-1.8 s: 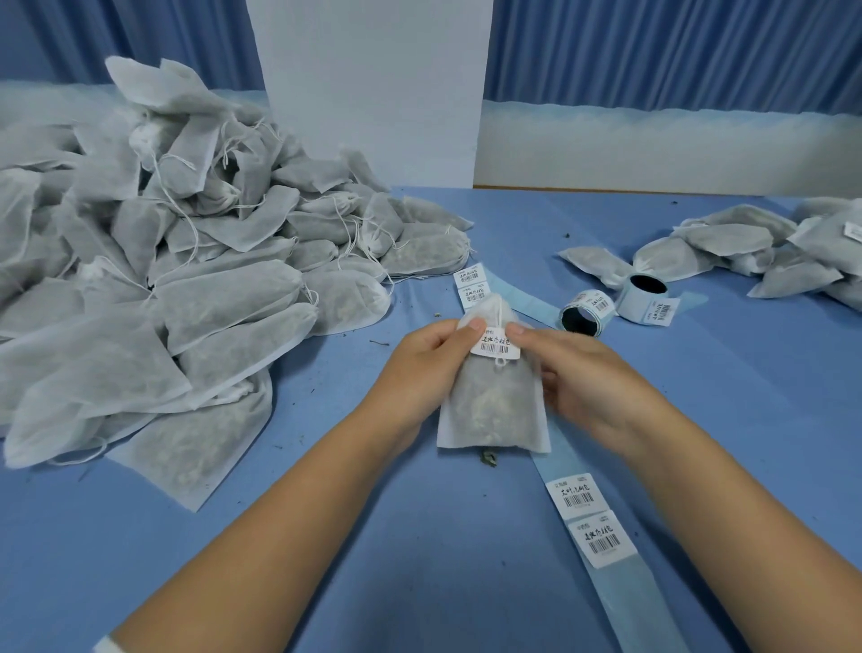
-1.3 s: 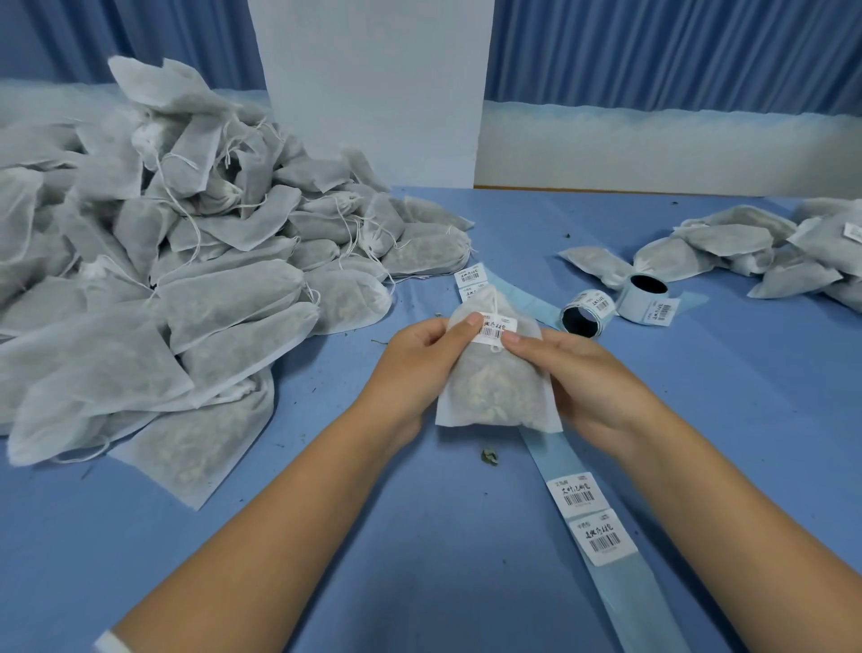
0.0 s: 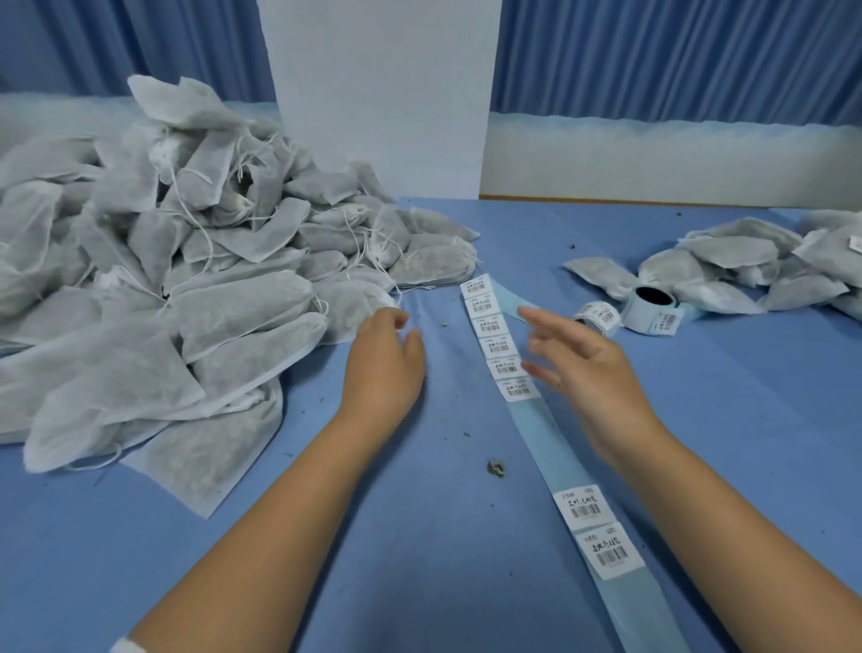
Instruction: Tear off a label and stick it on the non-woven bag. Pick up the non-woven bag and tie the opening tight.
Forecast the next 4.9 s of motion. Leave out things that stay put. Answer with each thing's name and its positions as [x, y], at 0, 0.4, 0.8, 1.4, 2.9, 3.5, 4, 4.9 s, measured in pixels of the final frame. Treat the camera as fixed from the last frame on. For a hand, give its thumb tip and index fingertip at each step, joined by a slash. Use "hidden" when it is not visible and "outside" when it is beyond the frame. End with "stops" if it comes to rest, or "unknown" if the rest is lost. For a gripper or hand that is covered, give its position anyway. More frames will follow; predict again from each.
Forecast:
white non-woven drawstring bag: [345, 308] [355, 306] [361, 303] [476, 359] [457, 383] [450, 405] [446, 401] [453, 410]
left hand: [410, 327]/[410, 321] [378, 339]/[363, 292] [380, 334]/[373, 323] [458, 358]/[480, 342] [479, 340]/[497, 318] [489, 356]/[499, 381] [479, 349]/[492, 374] [494, 367]/[487, 382]
right hand: [531, 343]/[516, 307] [504, 367]/[484, 356] [500, 373]/[479, 359] [484, 390]/[480, 316] [490, 371]/[478, 369] [512, 357]/[513, 321] [488, 365]/[512, 357] [495, 373]/[483, 365]

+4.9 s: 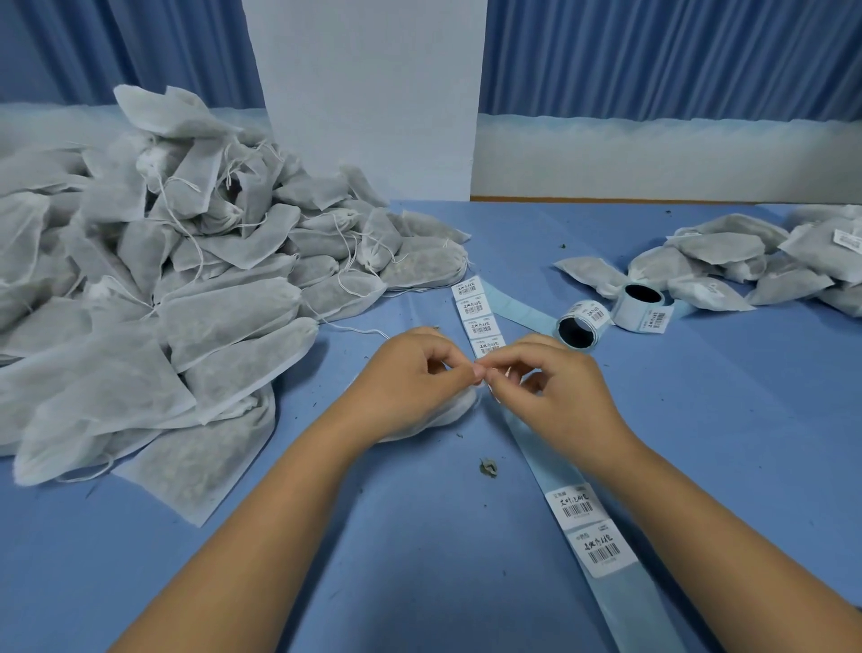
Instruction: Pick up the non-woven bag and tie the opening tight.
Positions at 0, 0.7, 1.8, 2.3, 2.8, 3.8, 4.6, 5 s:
white non-woven drawstring bag: [442, 412] [436, 412] [432, 429] [421, 433] [357, 420] [369, 424] [410, 433] [426, 422]
left hand: [485, 368]/[478, 383] [478, 360]/[487, 377] [497, 387]/[495, 391] [491, 373]/[481, 394] [500, 374]/[493, 395] [519, 388]/[522, 415] [491, 357]/[490, 374] [489, 353]/[497, 374]
right hand: [486, 374]/[474, 367] [489, 377]/[491, 374] [486, 360]/[486, 357] [503, 344]/[497, 353] [512, 339]/[504, 352] [516, 335]/[516, 343] [517, 329]/[516, 334] [527, 325]/[528, 333]

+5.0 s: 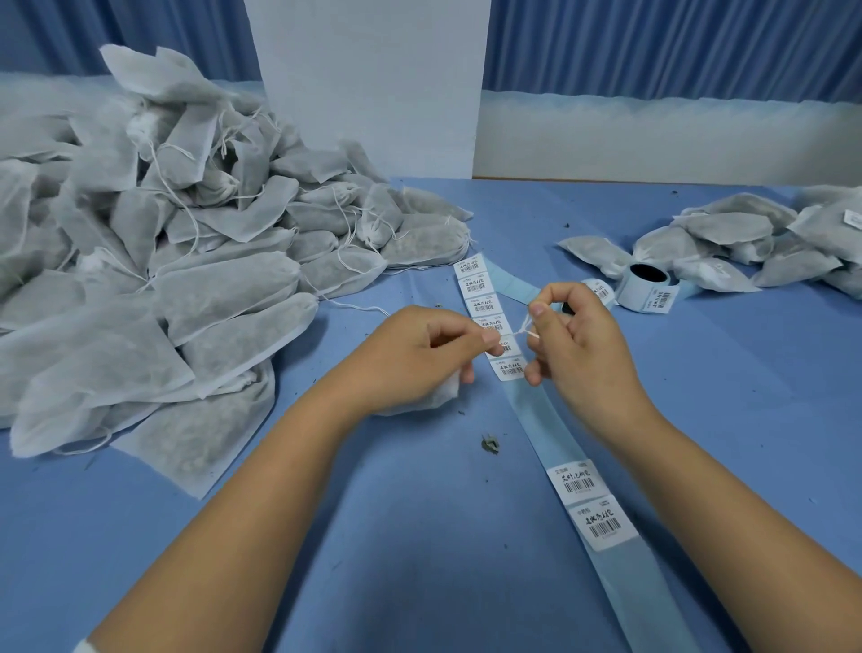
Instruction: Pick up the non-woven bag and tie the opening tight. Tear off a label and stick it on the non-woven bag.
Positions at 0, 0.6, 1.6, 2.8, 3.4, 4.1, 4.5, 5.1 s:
white non-woven drawstring bag: [428, 399] [407, 391] [470, 386] [472, 421] [463, 413] stops
light blue label backing strip: [554, 440] [554, 440] [554, 440] [581, 503] [572, 500] [573, 489] [581, 480] [580, 495]
white barcode label: [576, 481] [576, 481] [576, 481] [576, 481] [576, 481] [533, 411] [539, 398] [524, 383]
left hand: [494, 329]/[501, 350] [449, 344]/[418, 334] [473, 309]/[487, 332] [474, 356]/[486, 361] [458, 352]/[464, 358] stops
right hand: [533, 301]/[533, 309] [518, 308]/[519, 313] [469, 374]/[467, 372] [543, 426]/[516, 417] [539, 435]/[523, 411] [538, 397]/[538, 397] [546, 380]/[546, 380] [533, 369]/[538, 372]

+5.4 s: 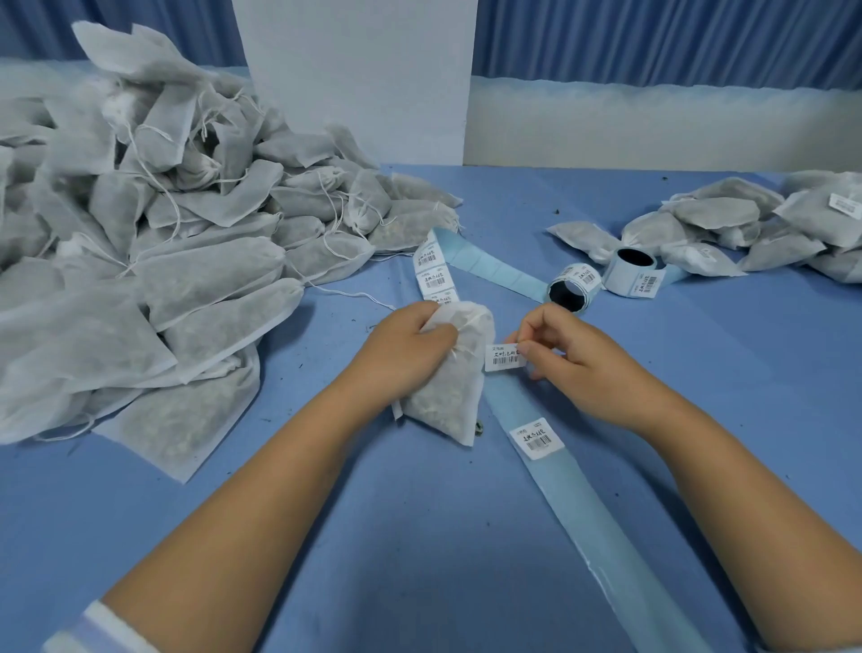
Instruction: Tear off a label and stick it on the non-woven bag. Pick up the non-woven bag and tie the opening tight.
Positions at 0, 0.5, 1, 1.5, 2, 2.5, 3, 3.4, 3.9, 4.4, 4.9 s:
white non-woven drawstring bag: [450, 381] [482, 373] [477, 356] [488, 364] [494, 351] [494, 357] [524, 242] [680, 231] stops
white non-woven drawstring bag: [233, 324] [233, 324] [233, 324] [233, 324] [233, 324] [233, 324] [233, 324] [233, 324] [415, 305] [472, 332] [460, 338]
white barcode label: [504, 357] [497, 293] [505, 302] [492, 335] [494, 328] [486, 333] [520, 229] hidden hidden hidden hidden
left hand: [444, 326]/[453, 332] [488, 339]/[495, 326] [482, 353]/[472, 320] [502, 360]/[498, 331] [479, 322]/[489, 315] [478, 317]/[484, 327] [417, 283]/[418, 306] [308, 301]/[315, 256] [413, 299]/[427, 268] [459, 322]/[485, 302] [475, 327]/[474, 312]
right hand: [520, 345]/[520, 348] [519, 290]/[518, 295] [523, 299]/[524, 301] [499, 333]/[514, 319] [506, 315]/[495, 326] [493, 326]/[491, 319] [522, 303]/[525, 267] [518, 318]/[504, 293] [485, 346]/[470, 323] [491, 341]/[484, 319] [500, 327]/[497, 314]

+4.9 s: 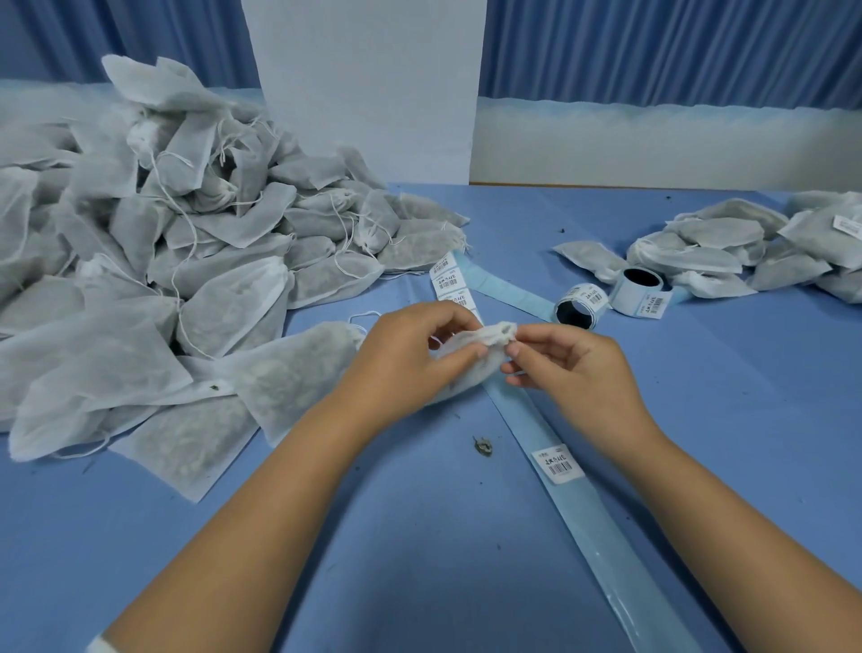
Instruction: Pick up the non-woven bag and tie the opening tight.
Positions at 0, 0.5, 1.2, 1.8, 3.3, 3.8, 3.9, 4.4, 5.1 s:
white non-woven drawstring bag: [471, 361] [296, 215] [310, 223] stops
white non-woven drawstring bag: [294, 374] [294, 374] [382, 424] [367, 426] [410, 434] [416, 445] [415, 446] [413, 439] [418, 434]
left hand: [484, 348]/[483, 333] [326, 277]/[289, 261] [475, 363]/[478, 352] [468, 370]/[468, 375] [486, 349]/[496, 365] [488, 352]/[492, 364] [486, 355]/[492, 367] [491, 349]/[491, 356] [486, 340]/[496, 355]
right hand: [509, 348]/[506, 335] [509, 361]/[492, 358] [498, 381]/[478, 321] [500, 354]/[492, 351] [495, 366]/[492, 369] [493, 362]/[491, 349] [495, 364]/[485, 358] [498, 369]/[495, 358] [495, 361]/[495, 355]

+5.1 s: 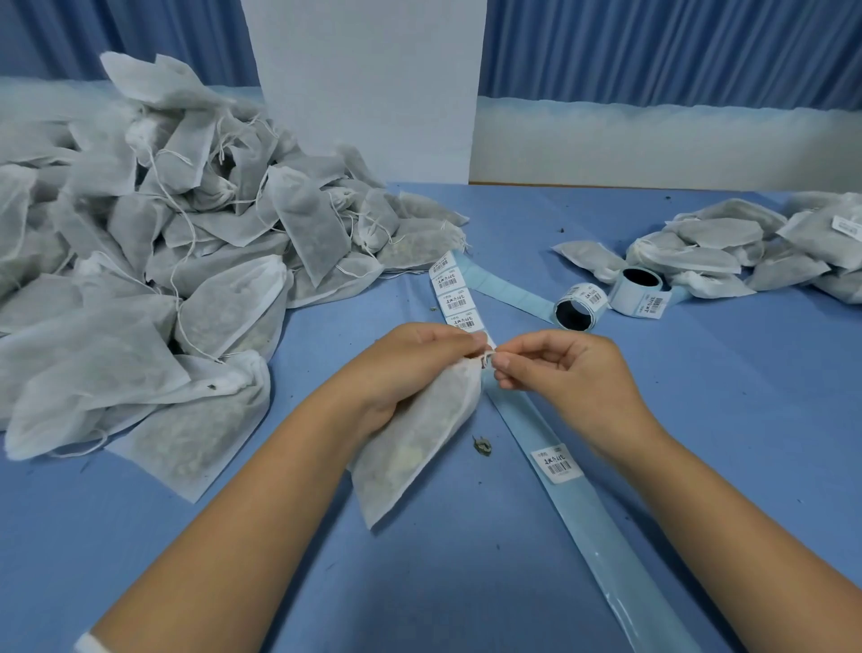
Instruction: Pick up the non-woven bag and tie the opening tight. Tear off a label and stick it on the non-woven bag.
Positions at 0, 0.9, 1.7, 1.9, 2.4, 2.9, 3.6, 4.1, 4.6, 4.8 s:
white non-woven drawstring bag: [418, 434] [421, 472] [431, 483] [428, 480] [430, 479] [429, 453] [466, 385] [475, 369] [489, 380] [490, 379]
left hand: [486, 340]/[496, 354] [491, 347]/[494, 368] [497, 349]/[499, 359] [489, 343]/[493, 354] [493, 349]/[493, 365] [485, 355]/[499, 352] [474, 305]/[460, 331] [472, 326]/[474, 335] [465, 334]/[482, 352] [465, 334]/[484, 353]
right hand: [495, 361]/[494, 355] [516, 335]/[511, 339] [525, 332]/[518, 322] [521, 325]/[500, 328] [514, 337]/[513, 343] [535, 321]/[539, 326] [478, 373]/[474, 363] [539, 411]/[516, 410] [539, 475]/[514, 452] [540, 469]/[532, 460]

